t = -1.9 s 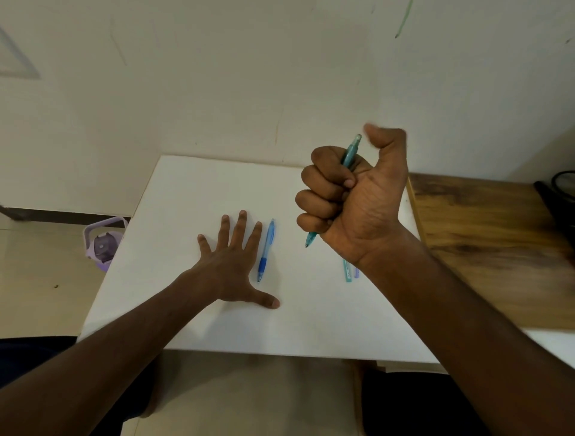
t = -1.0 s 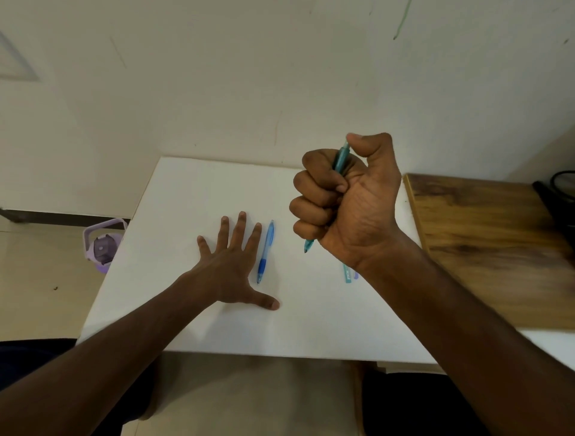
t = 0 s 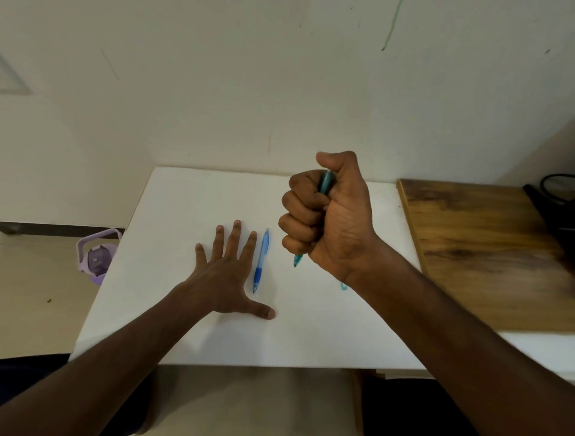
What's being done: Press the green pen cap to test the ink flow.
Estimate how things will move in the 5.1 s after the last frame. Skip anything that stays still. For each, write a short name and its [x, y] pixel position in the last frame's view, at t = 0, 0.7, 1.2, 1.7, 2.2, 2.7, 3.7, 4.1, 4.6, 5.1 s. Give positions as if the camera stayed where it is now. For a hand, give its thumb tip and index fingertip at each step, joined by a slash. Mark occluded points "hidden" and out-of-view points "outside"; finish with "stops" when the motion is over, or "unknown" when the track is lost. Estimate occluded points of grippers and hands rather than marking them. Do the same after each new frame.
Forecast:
green click pen: [314, 217] [313, 214] [315, 216] [316, 217] [314, 218] [316, 219] [317, 216] [318, 215] [319, 213] [325, 209]
left hand: [275, 314]/[253, 232] [274, 314]/[252, 231] [273, 314]/[252, 231] [274, 313]/[252, 230] [274, 313]/[252, 231] [275, 314]/[253, 232] [275, 313]/[254, 231] [277, 313]/[255, 230] [284, 298]/[258, 232] [284, 298]/[257, 233]
right hand: [316, 157]/[326, 205] [320, 154]/[328, 204] [320, 156]/[335, 201] [322, 160]/[334, 202] [318, 163]/[333, 203] [320, 164]/[335, 204] [320, 158]/[336, 202] [328, 153]/[339, 204] [331, 154]/[340, 200] [351, 147]/[347, 198]

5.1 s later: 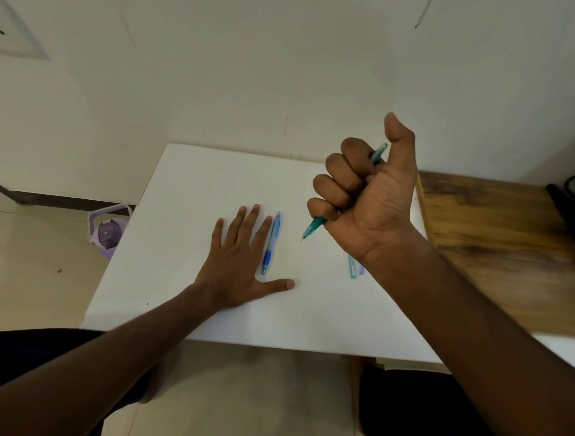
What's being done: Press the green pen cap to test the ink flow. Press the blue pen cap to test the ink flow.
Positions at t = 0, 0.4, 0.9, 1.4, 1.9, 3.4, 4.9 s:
green click pen: [344, 191] [352, 185] [354, 186] [360, 187] [360, 188] [313, 249] [315, 249]
blue click pen: [270, 244] [270, 244] [270, 244] [270, 244] [270, 244] [276, 243] [334, 171]
left hand: [292, 281]/[268, 215] [249, 204]/[296, 220] [241, 203]/[313, 220] [241, 206]/[316, 222] [241, 206]/[317, 223] [277, 247]/[257, 249] [244, 192]/[298, 213]
right hand: [377, 127]/[369, 180] [387, 140]/[375, 171] [390, 145]/[381, 172] [391, 150]/[384, 173] [391, 149]/[384, 173] [305, 225]/[326, 227] [361, 117]/[325, 120]

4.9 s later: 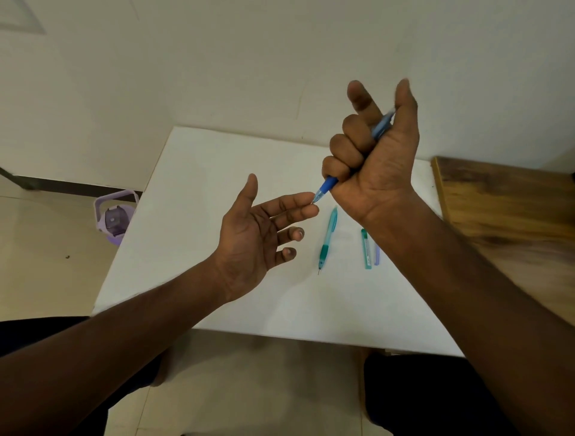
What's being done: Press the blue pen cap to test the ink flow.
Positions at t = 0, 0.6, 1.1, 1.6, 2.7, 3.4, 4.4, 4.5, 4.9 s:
blue click pen: [354, 156] [357, 157] [358, 159] [356, 161] [356, 164] [346, 168] [355, 166] [360, 164] [360, 165]
left hand: [255, 178]/[312, 200] [256, 178]/[316, 205] [256, 179]/[318, 207] [298, 266]/[278, 210] [298, 267]/[278, 210] [297, 267]/[277, 210] [303, 251]/[287, 213] [287, 201]/[302, 207] [254, 195]/[319, 213]
right hand: [385, 95]/[346, 98] [379, 109]/[363, 114] [380, 107]/[367, 121] [377, 108]/[365, 125] [373, 108]/[366, 124] [354, 107]/[356, 137] [377, 102]/[357, 122] [393, 105]/[366, 121] [387, 122]/[372, 121]

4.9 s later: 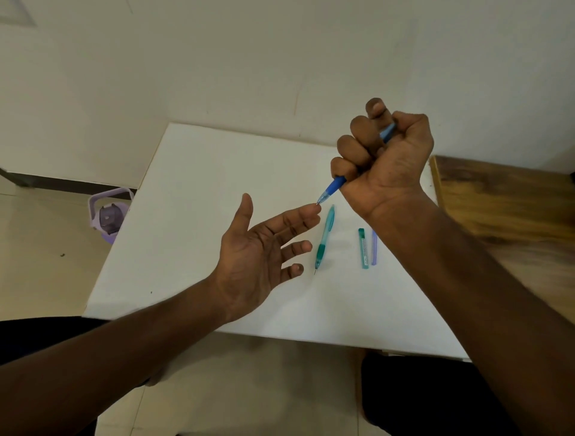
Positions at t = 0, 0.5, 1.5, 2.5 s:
blue click pen: [357, 164] [356, 162] [329, 191] [301, 230]
left hand: [248, 194]/[315, 212] [248, 195]/[316, 210] [304, 184]/[307, 201] [306, 239]/[290, 239]
right hand: [384, 119]/[369, 118] [380, 120]/[368, 121] [327, 157]/[324, 157] [313, 167]/[315, 174]

